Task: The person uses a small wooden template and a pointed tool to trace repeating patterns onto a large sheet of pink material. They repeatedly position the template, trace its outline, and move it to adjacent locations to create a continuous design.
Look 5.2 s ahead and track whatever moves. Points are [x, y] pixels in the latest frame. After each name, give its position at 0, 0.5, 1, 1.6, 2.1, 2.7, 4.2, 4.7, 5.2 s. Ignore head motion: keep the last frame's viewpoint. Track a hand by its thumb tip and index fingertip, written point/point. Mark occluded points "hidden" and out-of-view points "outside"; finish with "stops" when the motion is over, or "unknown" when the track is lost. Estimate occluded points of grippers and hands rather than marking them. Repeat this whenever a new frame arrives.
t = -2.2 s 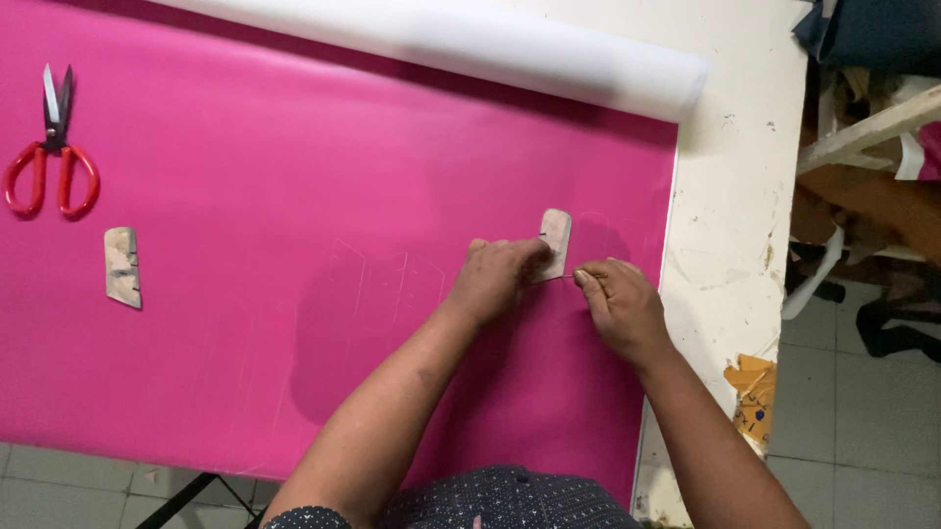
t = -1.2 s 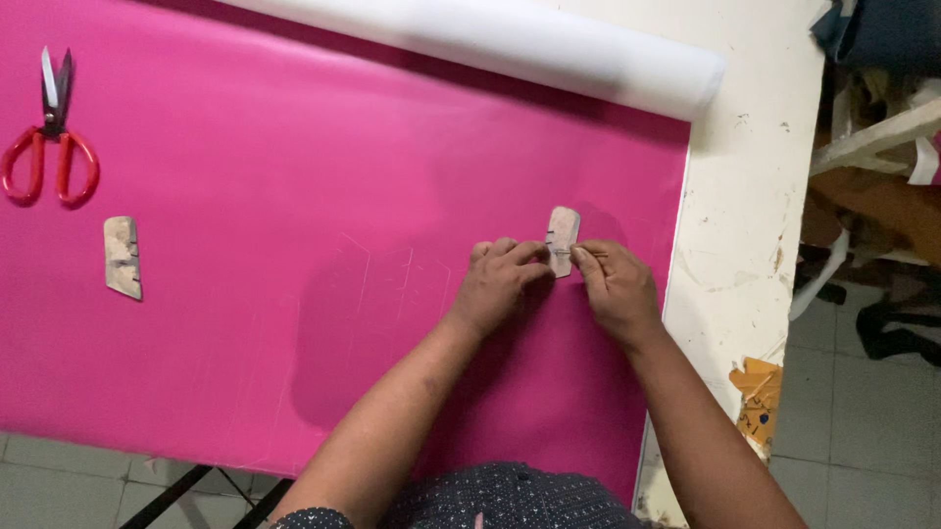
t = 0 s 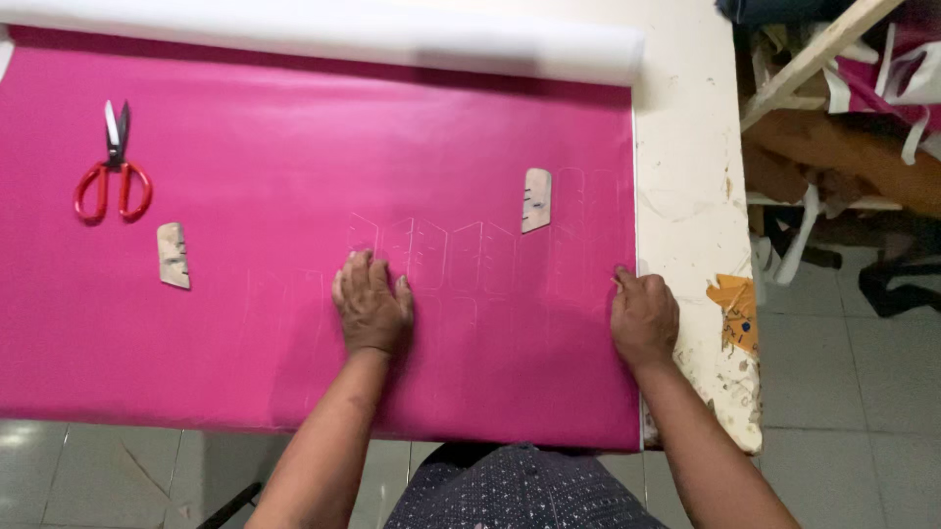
small notched wooden template: [537, 200] [537, 200] [537, 200] [538, 200] [509, 204] stops
thin pointed tracing tool: hidden [470, 309] [428, 312] [492, 266] [539, 232] [536, 232] [495, 206] [502, 167] [528, 179]
left hand: [402, 282]/[381, 261] [412, 294]/[407, 285] [407, 295]/[399, 280] [471, 258]/[470, 237] [495, 228]/[492, 193] [496, 231]/[494, 196] [525, 268]/[510, 228] [522, 260]/[515, 233] [513, 258]/[515, 230]
right hand: [619, 289]/[616, 269] [471, 308]/[472, 278] [434, 313]/[424, 275] [528, 223]/[563, 208] [537, 238]/[531, 219] [532, 243]/[526, 217] [492, 198]/[500, 205] [503, 164]/[507, 165] [529, 172]/[536, 174]

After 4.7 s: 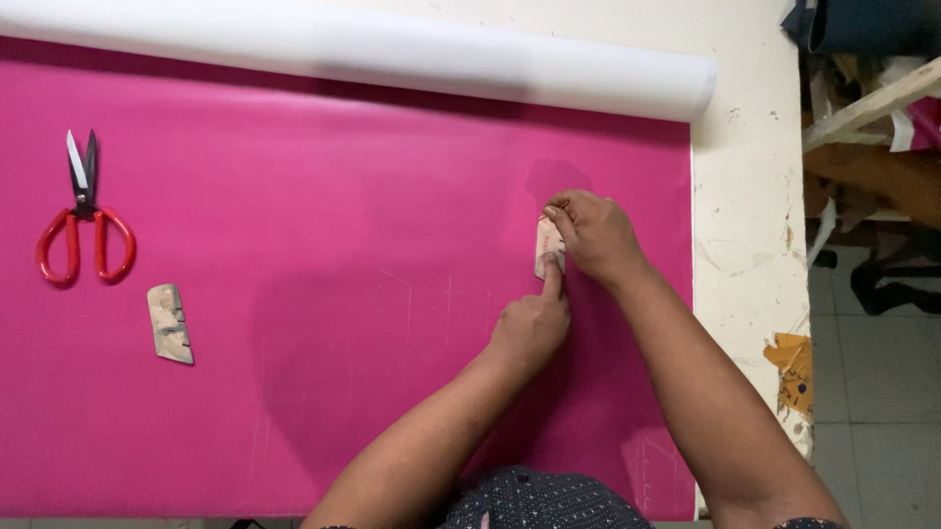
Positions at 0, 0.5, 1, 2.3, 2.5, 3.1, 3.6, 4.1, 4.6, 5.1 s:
small notched wooden template: [548, 247] [551, 246] [551, 248] [553, 250] [553, 250] [551, 251] [552, 251] [514, 247] stops
thin pointed tracing tool: [545, 210] [572, 221] [572, 244] [571, 291] [569, 290] [573, 263] [612, 249] [563, 259] [546, 272] [545, 274]
left hand: [559, 305]/[550, 273] [551, 303]/[551, 271] [541, 298]/[552, 268] [535, 271]/[545, 270] [537, 277]/[545, 271] [535, 273]/[539, 273] [534, 271]/[538, 262] [481, 257]/[480, 235] [497, 269]/[498, 238] [498, 269]/[499, 238]
right hand: [548, 209]/[550, 207] [575, 216]/[580, 215] [579, 245]/[584, 241] [579, 292]/[579, 288] [576, 292]/[578, 290] [582, 261]/[577, 258] [598, 249]/[582, 257] [557, 270]/[543, 253] [547, 285]/[532, 256] [542, 287]/[531, 257]

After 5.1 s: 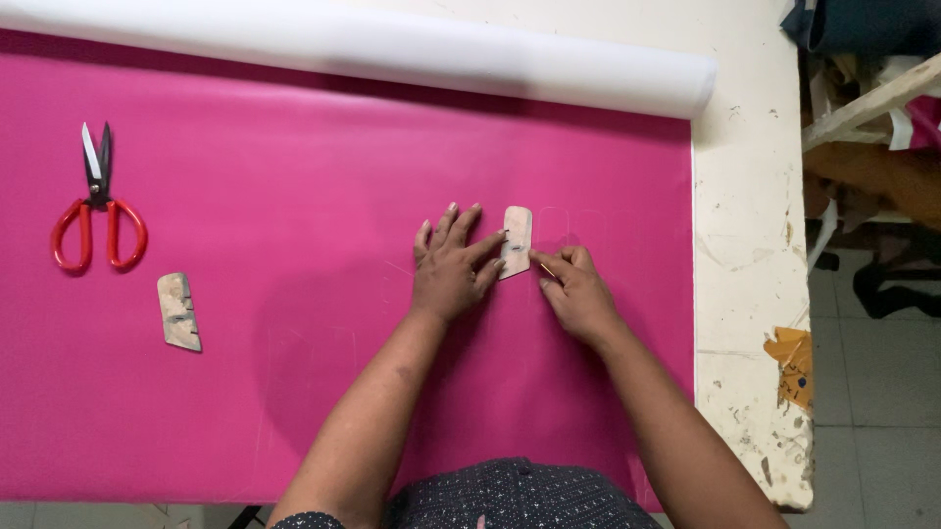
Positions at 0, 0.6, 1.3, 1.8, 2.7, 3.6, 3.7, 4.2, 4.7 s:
thin pointed tracing tool: [547, 269] [548, 264] [500, 259] [506, 234] [513, 197] [537, 267] [524, 272] [535, 248] [562, 232]
left hand: [501, 263]/[502, 233] [513, 272]/[518, 260] [534, 317]/[532, 316] [535, 302]/[522, 264] [516, 272]/[521, 272] [509, 271]/[516, 263] [509, 273]/[516, 265] stops
right hand: [544, 282]/[533, 252] [543, 273]/[539, 251] [499, 254]/[505, 253] [508, 235]/[514, 232] [511, 193]/[517, 193] [541, 268]/[546, 265] [529, 274]/[534, 270] [545, 244]/[546, 241] [561, 229]/[550, 238]

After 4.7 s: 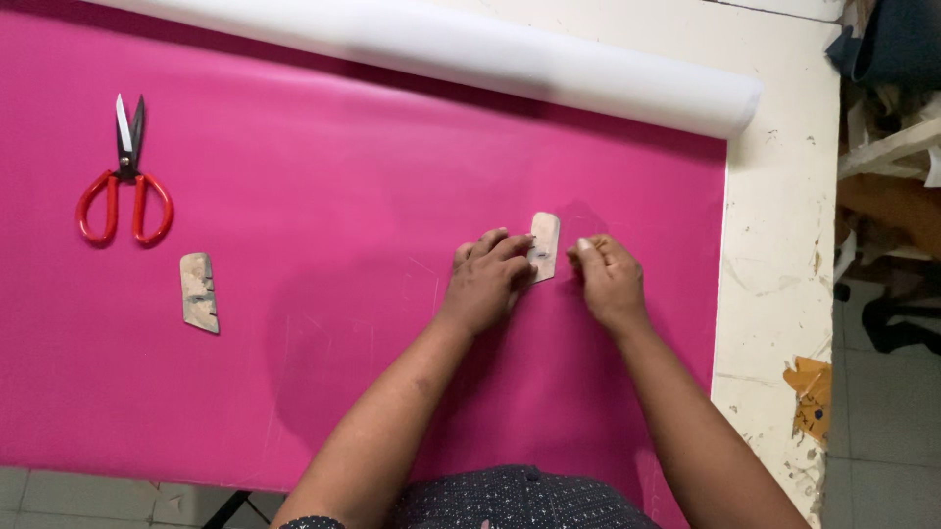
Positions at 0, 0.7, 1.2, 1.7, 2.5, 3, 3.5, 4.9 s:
small notched wooden template: [544, 247] [505, 246] [508, 243] stops
thin pointed tracing tool: [587, 242] [538, 270] [536, 275] [535, 276] [534, 277] [534, 277] [533, 219] [513, 199]
left hand: [528, 279]/[530, 271] [485, 262]/[483, 235] [494, 256]/[494, 228] [497, 267]/[494, 242] [493, 263]/[493, 247] [491, 262]/[492, 242] [510, 292]/[510, 259] [509, 292]/[511, 254]
right hand: [587, 240]/[574, 247] [539, 281]/[527, 256] [534, 293]/[522, 250] [531, 292]/[520, 249] [529, 295]/[521, 250] [529, 297]/[519, 251] [541, 228]/[539, 229] [512, 194]/[518, 194]

